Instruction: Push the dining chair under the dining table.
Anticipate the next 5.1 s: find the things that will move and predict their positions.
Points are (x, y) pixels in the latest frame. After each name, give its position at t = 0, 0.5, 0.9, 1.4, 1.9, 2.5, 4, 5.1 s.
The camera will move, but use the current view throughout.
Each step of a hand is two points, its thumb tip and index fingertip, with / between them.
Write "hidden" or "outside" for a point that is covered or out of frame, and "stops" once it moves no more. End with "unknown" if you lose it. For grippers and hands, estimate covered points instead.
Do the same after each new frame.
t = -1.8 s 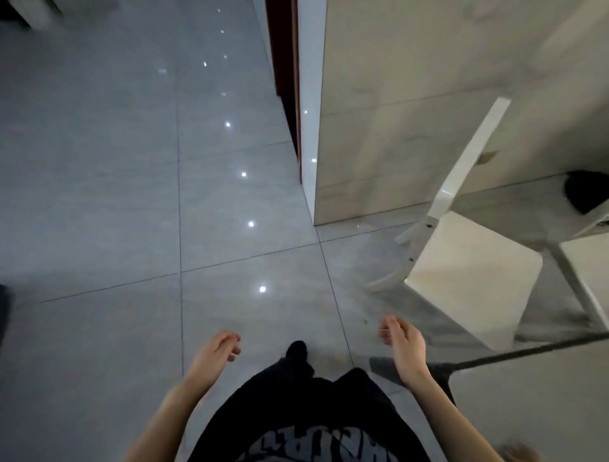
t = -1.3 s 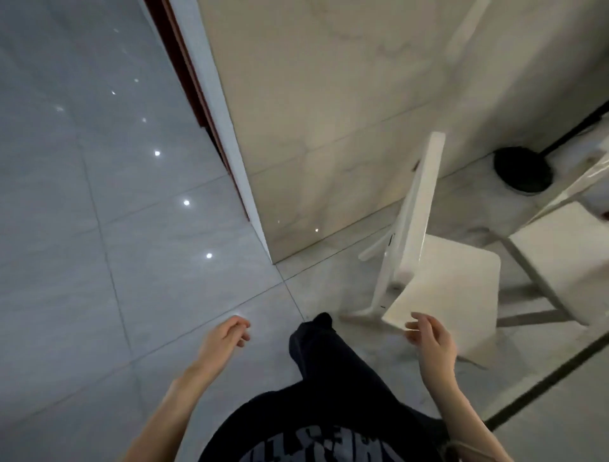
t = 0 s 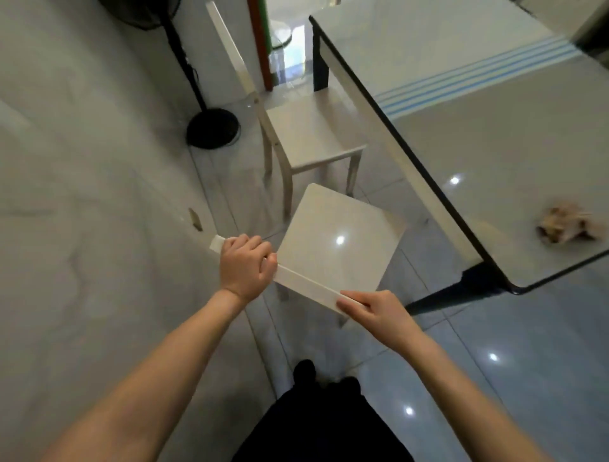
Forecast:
white wooden dining chair: (324, 262) (326, 268) (335, 273) (334, 272) (344, 260) (371, 233) (384, 217) (387, 221)
left hand: (270, 253)/(264, 260) (259, 266)/(253, 273) (278, 244)/(270, 252) (269, 232)/(265, 245) (286, 198)/(279, 208) (346, 141)/(335, 154) (384, 108)/(373, 123) (321, 101)/(324, 111)
right hand: (340, 299)/(350, 312) (314, 344)/(328, 325) (316, 332)/(330, 323) (346, 317)/(345, 348) (354, 277)/(347, 310) (404, 217)/(392, 245) (444, 183)/(426, 208) (359, 122)/(361, 124)

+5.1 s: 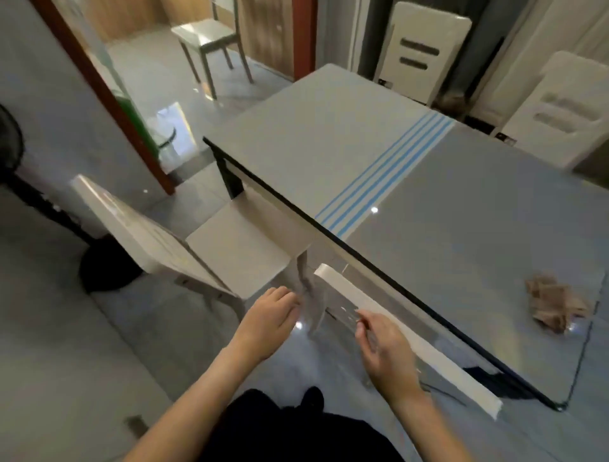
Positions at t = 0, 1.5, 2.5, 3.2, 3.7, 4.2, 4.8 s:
white wooden dining chair: (211, 257) (198, 233) (210, 223) (253, 212) (318, 300) stops
left hand: (298, 305)/(300, 305) (112, 190)/(113, 198) (132, 154)/(126, 161) (204, 128)/(198, 138) (192, 118)/(195, 123) (85, 126)/(93, 130) (102, 87)/(108, 92)
right hand: (359, 325)/(356, 315) (115, 230)/(140, 230) (167, 209)/(163, 228) (250, 160)/(250, 177) (232, 145)/(232, 145) (160, 105)/(156, 103) (184, 98)/(180, 98)

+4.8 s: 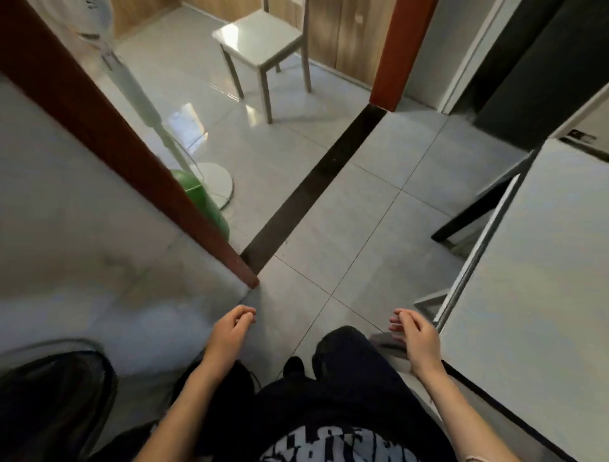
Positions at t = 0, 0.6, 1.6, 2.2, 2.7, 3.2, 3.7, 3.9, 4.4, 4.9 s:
white wooden dining chair: (588, 124) (588, 124) (588, 124) (588, 124) (588, 124) (588, 124) (588, 124) (588, 124) outside outside
left hand: (250, 316)/(259, 319) (317, 187)/(325, 187) (414, 54)/(419, 56) (457, 10)/(458, 17) outside outside outside outside outside outside
right hand: (401, 314)/(391, 313) (440, 201)/(432, 201) (502, 104)/(498, 95) (542, 39)/(540, 34) (573, 33)/(570, 29) outside outside outside outside outside

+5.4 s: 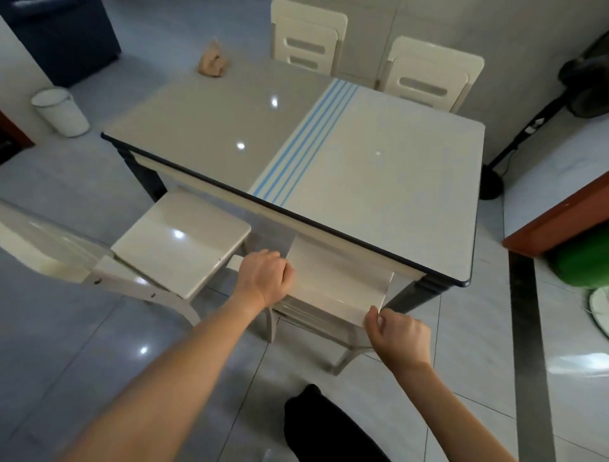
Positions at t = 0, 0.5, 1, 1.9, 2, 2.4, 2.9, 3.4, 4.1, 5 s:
white wooden dining chair: (325, 300) (329, 274) (349, 267) (315, 254) stops
white wooden dining chair: (147, 257) (147, 257) (147, 257) (147, 257) (147, 257) (147, 257) (147, 257) (147, 257) (147, 257) (137, 251)
left hand: (286, 262)/(276, 280) (307, 207)/(298, 223) (329, 203)/(319, 218) (217, 270)/(221, 274) (190, 293)/(195, 296) (63, 430)/(73, 420) outside outside outside outside
right hand: (372, 309)/(385, 341) (381, 249)/(391, 273) (403, 235)/(408, 255) (285, 278)/(274, 276) (276, 288)/(265, 289) (195, 308)/(187, 316) (75, 342)/(62, 356) (16, 314)/(7, 324) outside outside/(28, 239)

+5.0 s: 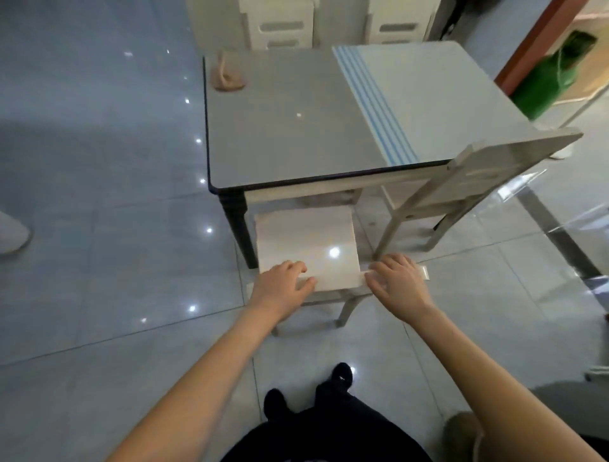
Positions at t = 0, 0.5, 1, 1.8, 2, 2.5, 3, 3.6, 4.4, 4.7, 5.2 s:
white wooden dining chair: (319, 271) (316, 263) (317, 234) (316, 221) (320, 219) (327, 218) stops
left hand: (315, 277)/(304, 274) (305, 252)/(292, 270) (307, 188)/(296, 208) (298, 156)/(290, 177) (300, 158)/(293, 175) (303, 158)/(295, 175) (266, 189)/(270, 189) (184, 400)/(193, 393) (46, 288)/(58, 285) (29, 236)/(39, 232) (3, 160)/(12, 161)
right hand: (368, 273)/(373, 272) (373, 248)/(390, 262) (364, 183)/(380, 198) (354, 158)/(369, 170) (357, 151)/(369, 167) (358, 151)/(365, 168) (342, 198)/(336, 195) (269, 260)/(264, 268) (178, 215)/(172, 222) (142, 175)/(136, 180) (113, 126)/(107, 130)

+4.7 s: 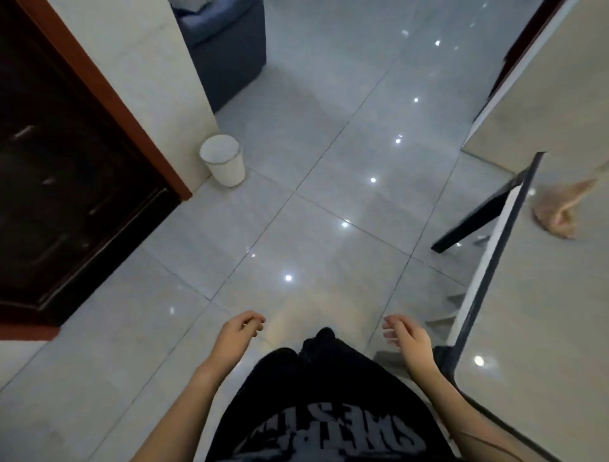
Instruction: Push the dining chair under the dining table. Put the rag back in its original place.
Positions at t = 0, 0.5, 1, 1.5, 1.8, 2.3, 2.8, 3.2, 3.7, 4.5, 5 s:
tan cloth rag: (561, 208) (561, 208) (561, 208) (561, 208) (561, 208) (562, 208) (548, 214) (578, 207) (485, 179) (358, 194) (331, 284)
left hand: (257, 324)/(267, 326) (284, 202)/(289, 207) (359, 125)/(362, 133) (417, 111)/(422, 114) (473, 90)/(471, 95) (553, 118)/(549, 131) (555, 158)/(544, 174) (574, 151)/(566, 164) (544, 133)/(543, 133) (470, 195)/(466, 196) (458, 282)/(452, 285)
right hand: (392, 322)/(383, 326) (395, 219)/(386, 220) (447, 205)/(439, 202) (516, 175)/(509, 170) (573, 171)/(571, 170) (576, 202)/(593, 224) (546, 203)/(553, 215) (593, 196)/(584, 201) (502, 172)/(498, 178) (368, 192)/(367, 189) (339, 288)/(338, 283)

